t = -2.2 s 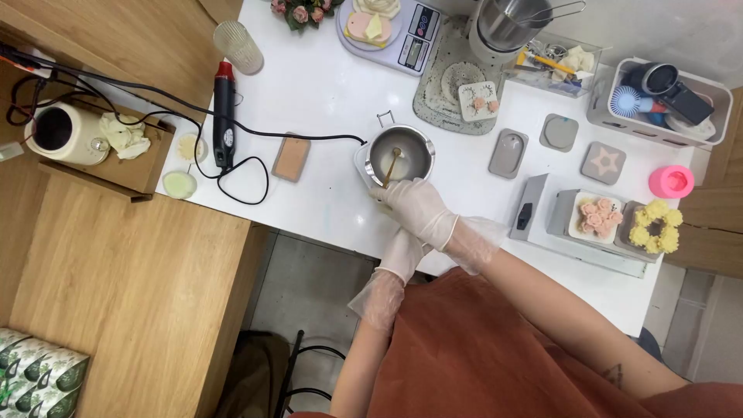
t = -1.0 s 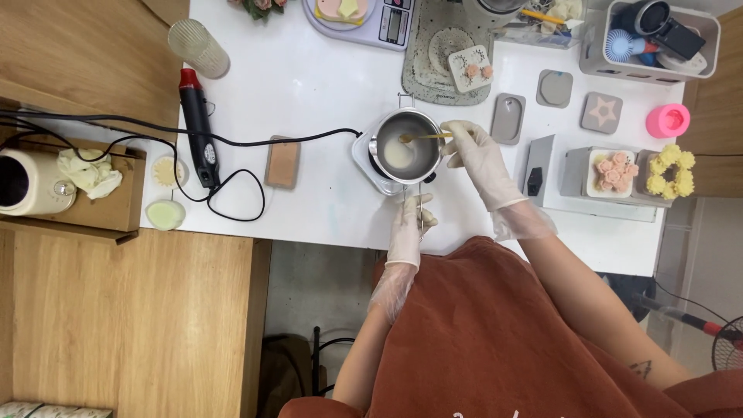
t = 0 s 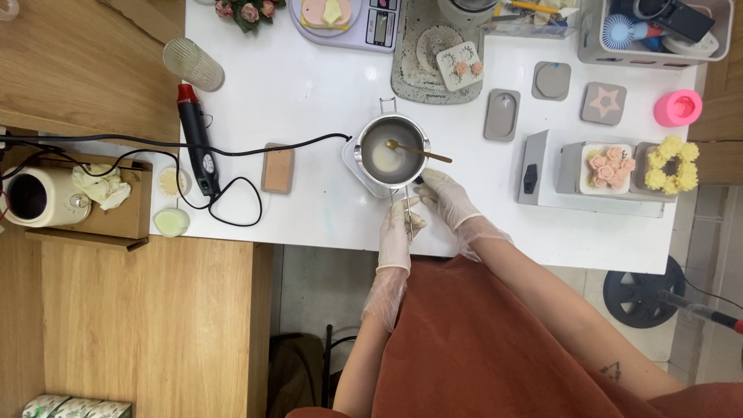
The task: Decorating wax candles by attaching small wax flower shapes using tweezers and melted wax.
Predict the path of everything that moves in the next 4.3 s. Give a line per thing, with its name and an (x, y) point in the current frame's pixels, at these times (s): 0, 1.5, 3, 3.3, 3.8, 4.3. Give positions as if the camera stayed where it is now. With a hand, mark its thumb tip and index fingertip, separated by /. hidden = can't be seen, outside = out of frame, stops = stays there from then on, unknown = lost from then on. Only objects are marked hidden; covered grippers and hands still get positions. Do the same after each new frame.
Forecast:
small gold spoon: (419, 152) (419, 152) (400, 153) (399, 155) stops
left hand: (399, 202)/(416, 199) (400, 197)/(412, 192) (384, 212)/(412, 209) stops
right hand: (425, 172)/(420, 172) (515, 192)/(496, 184) (415, 145)/(408, 144) (412, 148)/(405, 147) (407, 163)/(397, 154) (402, 163)/(398, 163)

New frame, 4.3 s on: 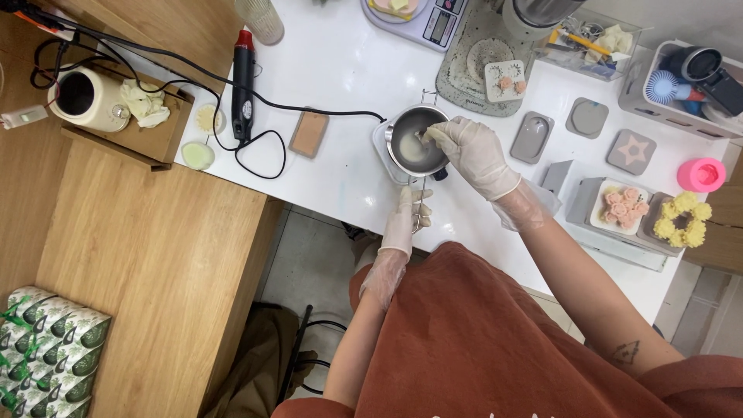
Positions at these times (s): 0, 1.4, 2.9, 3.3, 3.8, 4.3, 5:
right hand: (432, 137)/(428, 138) (425, 126)/(430, 132) (430, 128)/(429, 134) (431, 128)/(429, 135) (449, 120)/(442, 126) (452, 128)/(450, 138) (451, 124)/(446, 130)

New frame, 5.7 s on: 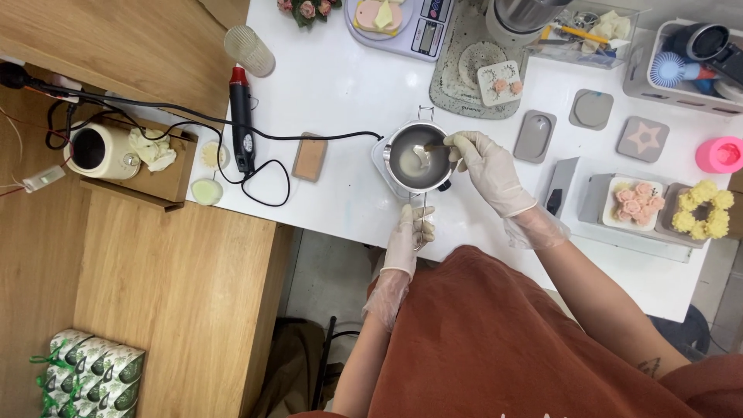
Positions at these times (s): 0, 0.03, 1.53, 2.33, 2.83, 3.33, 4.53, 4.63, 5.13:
small gold spoon: (439, 146) (439, 145) (425, 143) (417, 168) (438, 163) stops
steel melting pot with wire handle: (420, 157) (420, 155) (423, 147) (425, 147) (428, 144) (437, 145) stops
curved metal tweezers: hidden hidden hidden hidden hidden hidden (537, 54) (547, 42) (698, 158)
left hand: (407, 206)/(432, 210) (407, 205)/(432, 209) (401, 201)/(427, 207) (401, 202)/(423, 207) (397, 199)/(417, 206) (385, 181)/(385, 188) (454, 123)/(436, 115) (458, 121)/(439, 112) (567, 151)/(550, 145)
right hand: (458, 140)/(448, 143) (459, 141)/(448, 143) (421, 157)/(420, 152) (426, 190)/(421, 176) (443, 193)/(443, 171) (497, 206)/(493, 191) (538, 61)/(543, 54) (548, 45)/(544, 41) (669, 148)/(663, 141)

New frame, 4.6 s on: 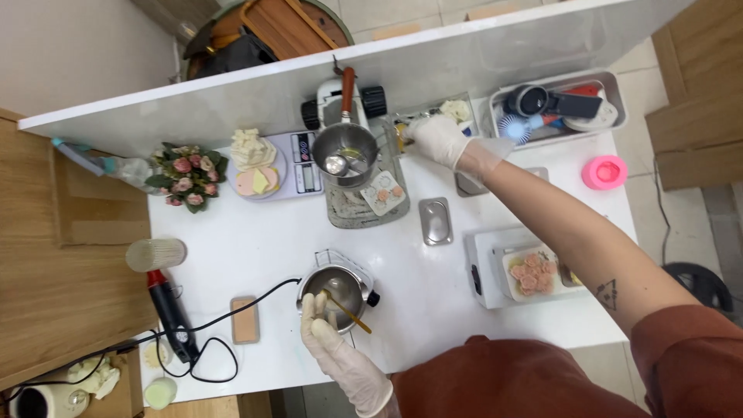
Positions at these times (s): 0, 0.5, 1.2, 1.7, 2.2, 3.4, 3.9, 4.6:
curved metal tweezers: (410, 142) (553, 255) (561, 365) (603, 368) (594, 333) (584, 323) (582, 323) (596, 322)
left hand: (316, 324)/(311, 298) (426, 306)/(427, 278) (542, 334)/(557, 323) (545, 333)/(556, 319) (494, 305)/(501, 293) (488, 296)/(501, 289) (488, 296)/(500, 288) (516, 307)/(501, 283)
right hand: (412, 144)/(408, 141) (523, 255)/(516, 247) (566, 395)/(554, 337) (577, 360)/(564, 346) (601, 323)/(563, 321) (588, 313)/(554, 314) (586, 314)/(552, 315) (606, 310)/(566, 313)

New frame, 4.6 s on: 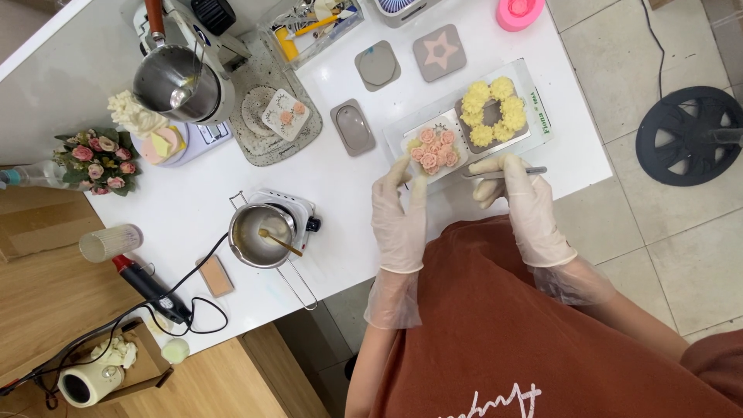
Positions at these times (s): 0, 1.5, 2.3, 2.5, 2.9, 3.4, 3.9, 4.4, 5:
curved metal tweezers: (504, 173) (508, 168) (508, 168) (507, 169) (507, 169) (508, 166) (509, 167) (509, 170) (414, 178)
left hand: (413, 181)/(404, 160) (444, 163)/(436, 137) (442, 166)/(407, 139) (443, 165)/(410, 139) (442, 148)/(415, 119) (421, 139)/(420, 126) (453, 164)/(406, 126) (442, 174)/(398, 131) (376, 338)/(342, 321)
right hand: (509, 157)/(475, 173) (515, 152)/(482, 163) (514, 153)/(481, 164) (513, 154)/(481, 165) (514, 155)/(481, 167) (514, 151)/(481, 159) (518, 151)/(484, 162) (516, 155)/(484, 166) (414, 161)/(396, 177)

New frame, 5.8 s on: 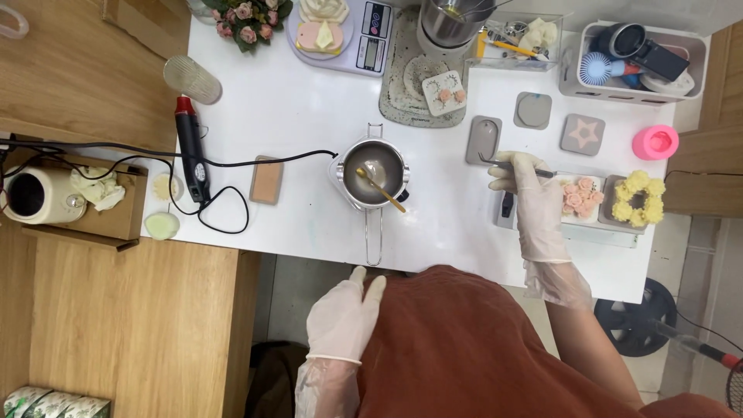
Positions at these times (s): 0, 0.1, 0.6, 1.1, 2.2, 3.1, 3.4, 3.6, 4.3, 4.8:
small gold spoon: (382, 190) (382, 190) (382, 190) (382, 190) (382, 190) (382, 190) (366, 162) (370, 160) (356, 173) (354, 173)
curved metal tweezers: (517, 167) (507, 170) (475, 153) (475, 146) (478, 159) (487, 107) (489, 105) (488, 100) (482, 107) (481, 122)
left hand: (379, 279)/(360, 272) (364, 268)/(343, 256) (396, 253)/(382, 253) (372, 215)/(403, 231) (366, 207)/(388, 234) (415, 210)/(412, 180) (408, 201)/(408, 184) (404, 203)/(405, 186) (357, 212)/(357, 195) (341, 195)/(336, 183)
right hand: (520, 155)/(500, 159) (507, 159)/(490, 160) (471, 148)/(464, 150) (474, 141)/(469, 141) (476, 154)/(469, 153) (484, 103)/(478, 102) (483, 100)/(478, 99) (482, 94)/(480, 98) (480, 100)/(478, 102) (477, 116)/(475, 119)

